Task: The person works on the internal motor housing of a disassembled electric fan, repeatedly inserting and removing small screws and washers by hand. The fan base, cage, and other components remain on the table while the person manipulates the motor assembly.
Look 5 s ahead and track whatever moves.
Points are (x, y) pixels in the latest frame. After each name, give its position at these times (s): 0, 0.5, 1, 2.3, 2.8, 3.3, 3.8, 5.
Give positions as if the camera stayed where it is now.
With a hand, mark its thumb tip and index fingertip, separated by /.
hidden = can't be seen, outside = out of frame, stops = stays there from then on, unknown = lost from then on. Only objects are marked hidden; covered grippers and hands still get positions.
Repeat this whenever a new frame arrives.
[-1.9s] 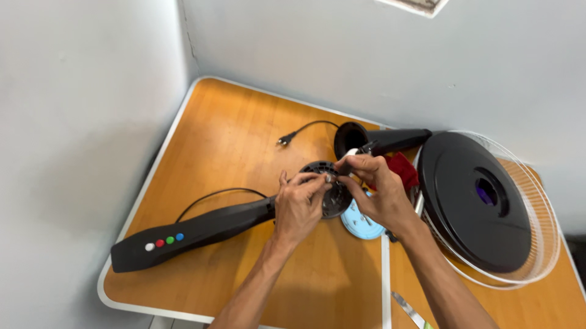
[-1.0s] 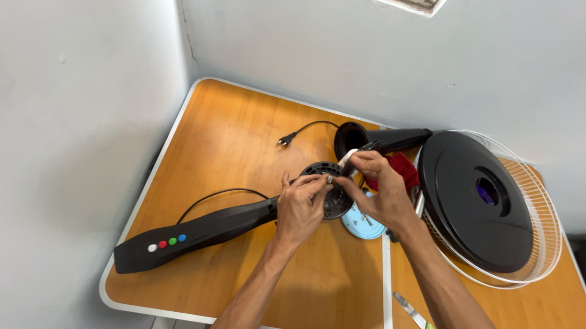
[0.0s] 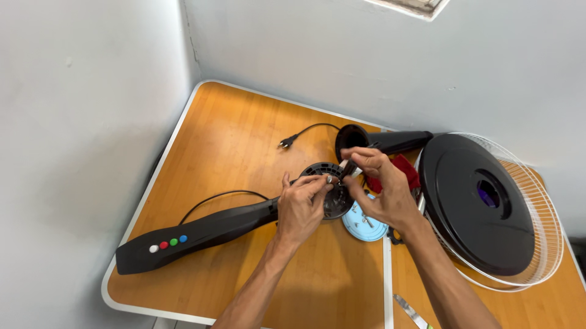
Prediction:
black-handled screwdriver: (348, 170) (348, 169) (347, 173) (345, 173) (342, 247) (329, 252) (319, 256) (319, 256)
left hand: (326, 186)/(330, 179) (326, 187)/(330, 180) (325, 186)/(330, 179) (323, 186)/(331, 181) (323, 186)/(330, 180) (324, 187)/(331, 184) (322, 188)/(325, 182) (321, 228)/(305, 168)
right hand: (344, 180)/(356, 158) (343, 178)/(358, 162) (346, 181)/(356, 162) (352, 175)/(354, 158) (340, 240)/(327, 228) (307, 268)/(298, 257) (328, 190)/(329, 176) (334, 189)/(334, 182)

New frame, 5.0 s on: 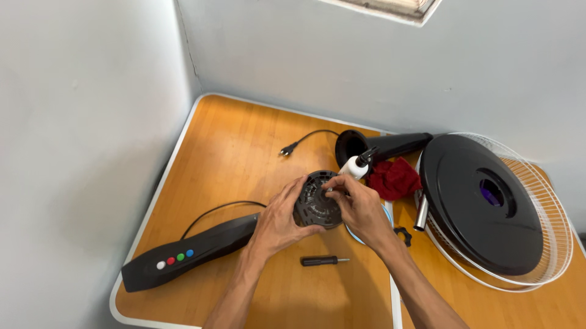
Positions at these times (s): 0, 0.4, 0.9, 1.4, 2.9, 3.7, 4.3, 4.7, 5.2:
black-handled screwdriver: (324, 261) (324, 261) (324, 261) (324, 261) (324, 261) (324, 261) (324, 261) (317, 261) (362, 193)
left hand: (322, 234)/(304, 175) (318, 235)/(312, 182) (322, 234)/(315, 186) (325, 191)/(330, 183) (327, 194)/(331, 190) (326, 196)/(330, 189) (326, 194)/(331, 188) (326, 193)/(329, 188) (325, 189)/(326, 182)
right hand: (333, 195)/(332, 187) (337, 196)/(333, 190) (332, 194)/(330, 188) (334, 189)/(330, 181) (367, 222)/(365, 219) (334, 212)/(344, 201) (339, 217)/(338, 207) (318, 272)/(309, 253) (359, 201)/(366, 185)

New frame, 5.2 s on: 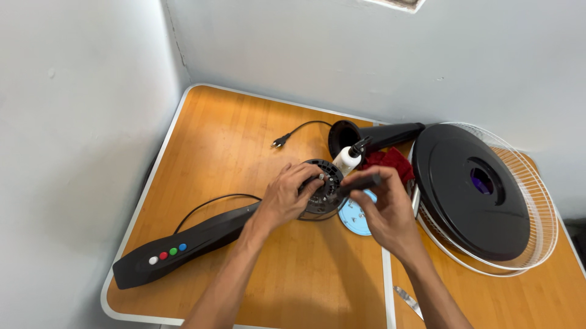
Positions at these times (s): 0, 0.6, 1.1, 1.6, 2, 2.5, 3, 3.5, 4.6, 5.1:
black-handled screwdriver: (356, 186) (340, 183) (341, 184) (335, 182) (330, 186) (329, 185) (330, 183) (330, 182) hidden hidden
right hand: (353, 193)/(360, 178) (338, 189)/(345, 173) (340, 190)/(346, 174) (335, 192)/(335, 173) (331, 199)/(332, 181) (323, 198)/(334, 180) (324, 194)/(334, 182) (325, 191)/(337, 178) (334, 198)/(328, 193) (322, 190)/(316, 180)

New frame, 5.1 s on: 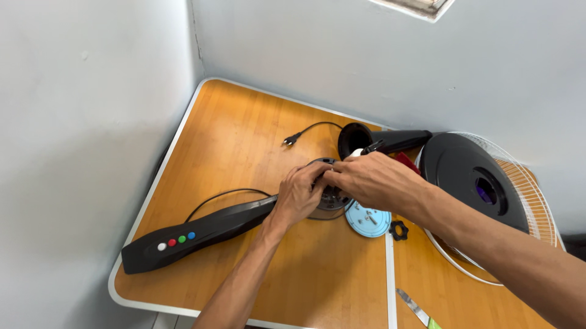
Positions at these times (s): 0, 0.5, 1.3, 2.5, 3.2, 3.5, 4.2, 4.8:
black-handled screwdriver: hidden hidden (322, 239) (335, 221) stops
left hand: (328, 176)/(331, 168) (328, 177)/(331, 169) (328, 178)/(328, 172) (330, 181)/(326, 173) (330, 183)/(328, 175) (334, 190)/(329, 182) stops
right hand: (337, 187)/(331, 177) (345, 187)/(350, 184) (333, 246)/(329, 234) (358, 211)/(354, 206) (364, 193)/(363, 186) (339, 166)/(334, 156) (319, 172)/(318, 165) (345, 176)/(338, 157)

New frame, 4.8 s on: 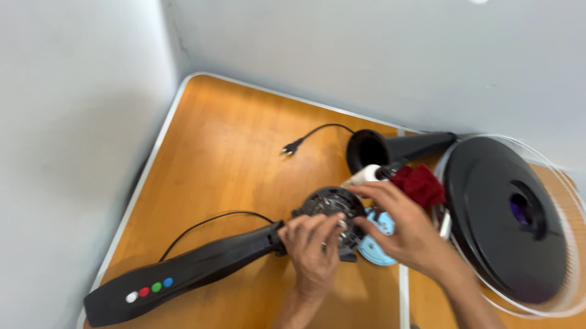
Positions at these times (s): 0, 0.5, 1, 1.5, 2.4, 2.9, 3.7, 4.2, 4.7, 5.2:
black-handled screwdriver: (347, 258) (347, 258) (347, 258) (347, 258) (333, 271) (351, 228) (294, 157) (334, 184) (331, 182) (333, 190)
left hand: (343, 225)/(337, 215) (340, 224)/(336, 216) (342, 221)/(336, 213) (340, 221)/(336, 212) (338, 223)/(333, 212) (330, 235)/(330, 226) (309, 176)/(306, 154) (335, 200)/(340, 185) (333, 198)/(339, 184) (336, 206)/(342, 192)
right hand: (359, 216)/(350, 192) (330, 209)/(329, 199) (326, 200)/(330, 194) (326, 198)/(331, 188) (341, 282)/(332, 265) (347, 242)/(346, 224) (341, 223)/(342, 215) stops

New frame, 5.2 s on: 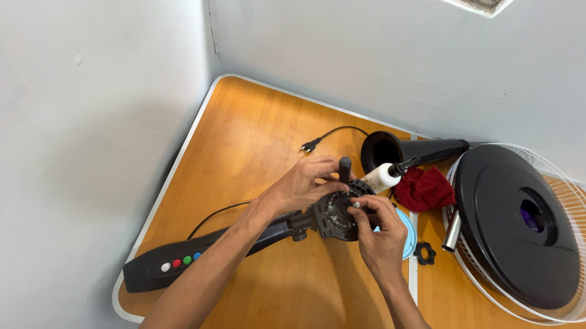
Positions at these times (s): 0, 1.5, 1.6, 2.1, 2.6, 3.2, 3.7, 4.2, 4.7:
black-handled screwdriver: (344, 174) (362, 180) (356, 181) (353, 185) (357, 186) (361, 179) stops
left hand: (346, 188)/(353, 175) (369, 189)/(366, 172) (366, 189)/(364, 170) (363, 192)/(371, 180) (367, 193)/(372, 178) (362, 183)/(375, 154) (362, 186)/(363, 166) (348, 195)/(346, 186) (370, 178)/(359, 170)

